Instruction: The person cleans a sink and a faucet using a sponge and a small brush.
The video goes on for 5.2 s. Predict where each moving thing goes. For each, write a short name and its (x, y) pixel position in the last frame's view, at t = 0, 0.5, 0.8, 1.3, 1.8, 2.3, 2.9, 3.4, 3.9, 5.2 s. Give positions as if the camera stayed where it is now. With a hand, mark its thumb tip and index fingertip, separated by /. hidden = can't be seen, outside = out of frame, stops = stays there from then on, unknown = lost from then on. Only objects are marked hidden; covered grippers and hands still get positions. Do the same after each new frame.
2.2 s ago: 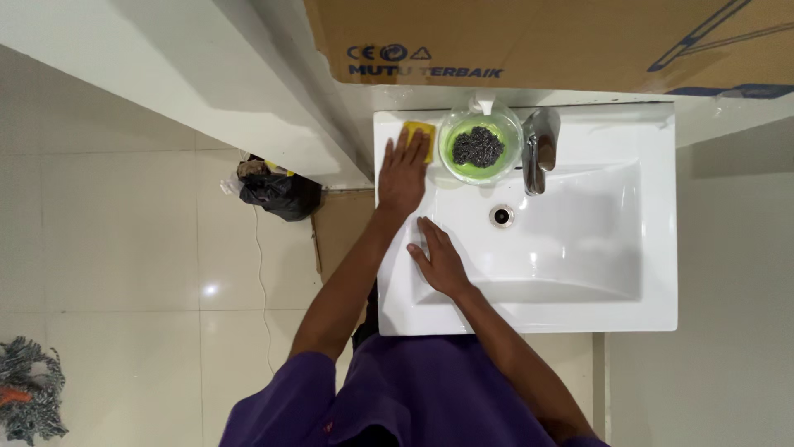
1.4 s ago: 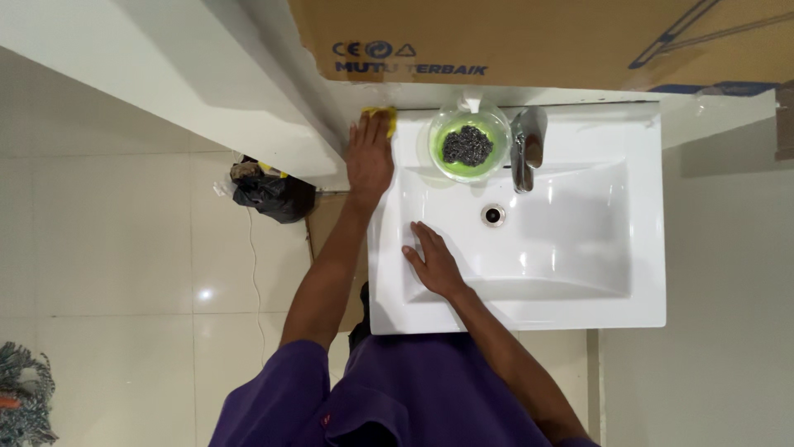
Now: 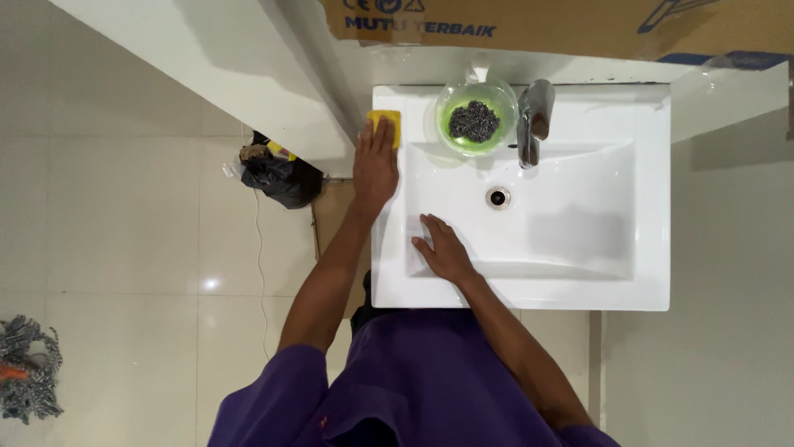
yellow sponge with green scouring side: (385, 128) (407, 165) (384, 146) (403, 172) (415, 176) (393, 164) (416, 207) (398, 207) (399, 228) (380, 242)
left hand: (393, 150)/(388, 123) (406, 190)/(411, 165) (392, 167)/(389, 142) (405, 195)/(406, 169) (419, 200)/(420, 176) (403, 184)/(398, 160) (418, 229)/(420, 206) (405, 225)/(400, 201) (404, 248)/(402, 225) (393, 259)/(385, 237)
right hand: (415, 241)/(424, 217) (417, 242)/(425, 219) (421, 243)/(427, 223) (427, 243)/(432, 222) (430, 243)/(434, 221) (431, 244)/(436, 220) (431, 242)/(434, 221) (437, 246)/(441, 229) (439, 237)/(443, 224) (450, 252)/(447, 236)

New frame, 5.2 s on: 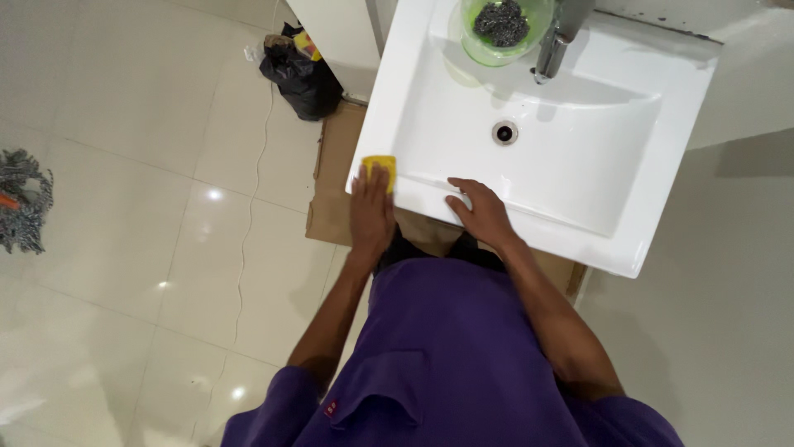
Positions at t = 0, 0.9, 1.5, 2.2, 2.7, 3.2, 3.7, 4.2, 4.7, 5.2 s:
yellow sponge with green scouring side: (378, 174) (521, 211) (573, 182) (611, 106) (608, 112) (614, 110) (620, 113) (607, 124) (621, 124) (632, 117)
left hand: (388, 195)/(384, 170) (521, 199)/(521, 195) (557, 207)/(571, 196) (543, 147)/(549, 125) (521, 148)/(525, 112) (526, 155)/(531, 106) (531, 160)/(539, 108) (537, 163)/(541, 105) (534, 160)/(537, 101) (527, 155)/(527, 104)
right hand: (449, 200)/(451, 183) (529, 210)/(527, 208) (574, 192)/(572, 188) (593, 116)/(599, 110) (594, 121)/(606, 115) (600, 121)/(605, 115) (600, 115)/(614, 109) (597, 126)/(623, 121) (607, 123)/(628, 118) (611, 123)/(626, 118)

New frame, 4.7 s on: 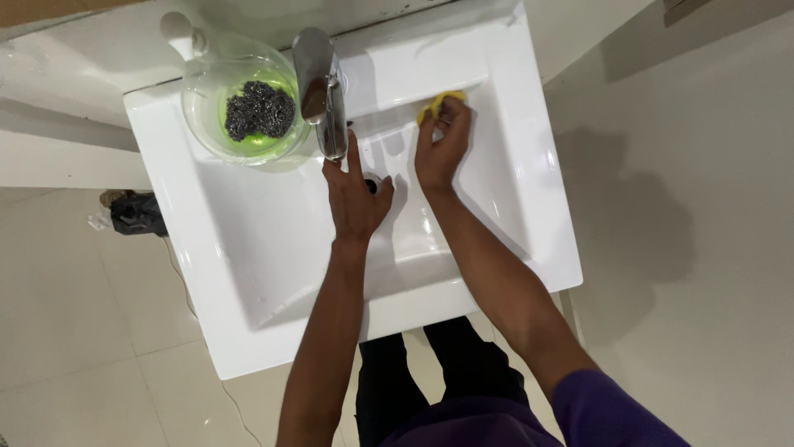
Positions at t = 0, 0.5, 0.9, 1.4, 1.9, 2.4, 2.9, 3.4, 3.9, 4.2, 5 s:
yellow sponge with green scouring side: (442, 106) (446, 94) (431, 98) (416, 109) (430, 106) (393, 117) (373, 122) (379, 119) (392, 113) (393, 107) (435, 97)
left hand: (389, 182)/(347, 131) (381, 179)/(342, 138) (385, 180)/(343, 138) (382, 177)/(340, 137) (382, 179)/(346, 145) (383, 180)/(341, 140) (376, 182)/(345, 142) (371, 177)/(334, 141) (378, 179)/(345, 136) (381, 182)/(345, 135) (392, 187)/(350, 131)
right hand: (428, 111)/(443, 97) (433, 110)/(441, 98) (421, 112)/(426, 103) (404, 123)/(409, 113) (418, 125)/(424, 114) (395, 126)/(394, 117) (363, 137)/(363, 127) (372, 132)/(373, 122) (387, 128)/(387, 117) (390, 124)/(388, 114) (426, 111)/(429, 103)

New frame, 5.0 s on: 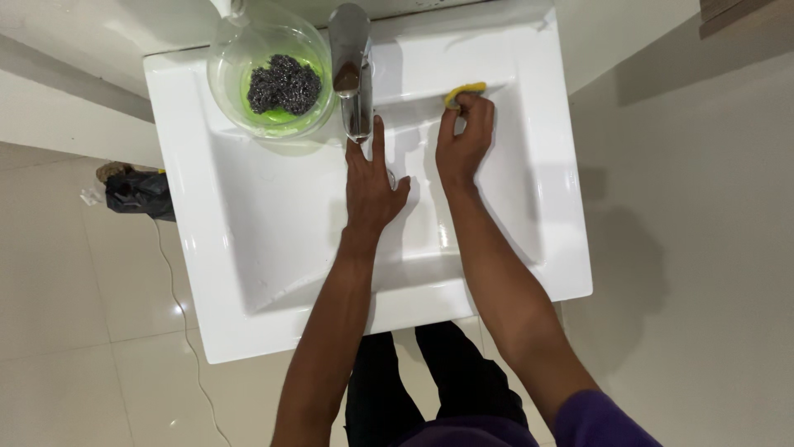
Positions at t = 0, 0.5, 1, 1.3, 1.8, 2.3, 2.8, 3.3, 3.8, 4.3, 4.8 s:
yellow sponge with green scouring side: (464, 94) (473, 89) (469, 97) (483, 96) (464, 92) (410, 113) (429, 114) (437, 118) (437, 104) (442, 105) (463, 101)
left hand: (409, 182)/(376, 119) (409, 181)/(376, 116) (411, 182)/(377, 118) (411, 182)/(377, 120) (411, 182)/(374, 119) (402, 180)/(369, 128) (381, 166)/(346, 122) (376, 171)/(340, 122) (389, 171)/(362, 133) (401, 176)/(373, 124) (404, 175)/(372, 121)
right hand: (453, 108)/(458, 99) (461, 103)/(466, 93) (453, 107)/(461, 102) (466, 108)/(476, 98) (451, 104)/(461, 94) (397, 122)/(404, 115) (407, 124)/(420, 117) (429, 124)/(440, 116) (427, 110)/(437, 105) (429, 111)/(441, 105) (451, 108)/(466, 98)

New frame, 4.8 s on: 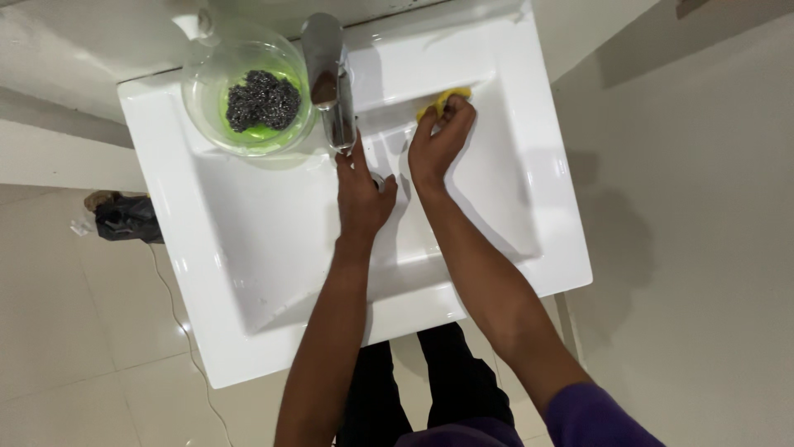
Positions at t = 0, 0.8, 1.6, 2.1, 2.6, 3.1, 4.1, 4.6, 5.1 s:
yellow sponge with green scouring side: (444, 102) (468, 88) (439, 95) (458, 99) (413, 104) (417, 97) (385, 129) (381, 125) (406, 128)
left hand: (394, 181)/(356, 131) (390, 179)/(349, 135) (390, 178)/(348, 134) (392, 179)/(345, 133) (391, 179)/(348, 137) (387, 177)/(350, 139) (379, 185)/(337, 133) (379, 188)/(353, 146) (380, 187)/(352, 147)
right hand: (433, 109)/(447, 99) (448, 111)/(463, 88) (426, 111)/(431, 102) (454, 103)/(470, 93) (403, 120)/(410, 106) (405, 117)/(410, 103) (382, 141)/(378, 130) (375, 144)/(371, 141) (402, 147)/(396, 137)

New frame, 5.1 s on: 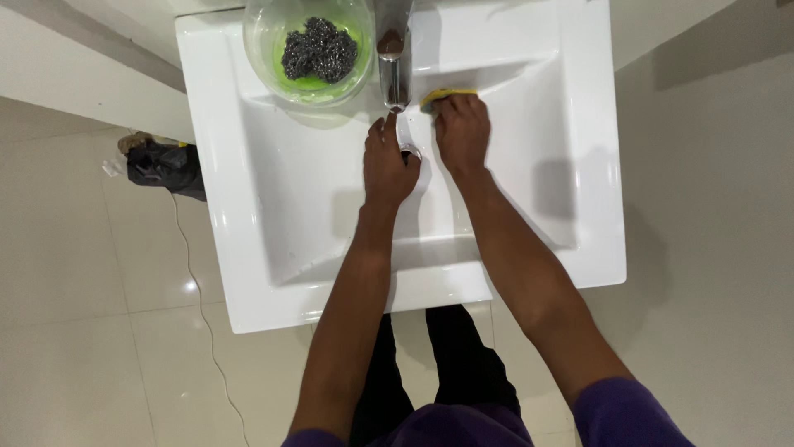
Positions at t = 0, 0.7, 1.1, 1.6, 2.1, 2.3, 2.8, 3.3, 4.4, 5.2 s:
yellow sponge with green scouring side: (448, 98) (492, 86) (480, 82) (503, 78) (515, 75) (484, 78) (512, 65) (515, 67) (482, 83) (419, 80)
right hand: (441, 117)/(437, 106) (487, 101)/(483, 92) (470, 97)/(477, 87) (493, 86)/(516, 71) (505, 80)/(526, 71) (472, 85)/(482, 75) (495, 77)/(511, 65) (497, 76)/(515, 65) (464, 95)/(473, 85) (410, 102)/(409, 90)

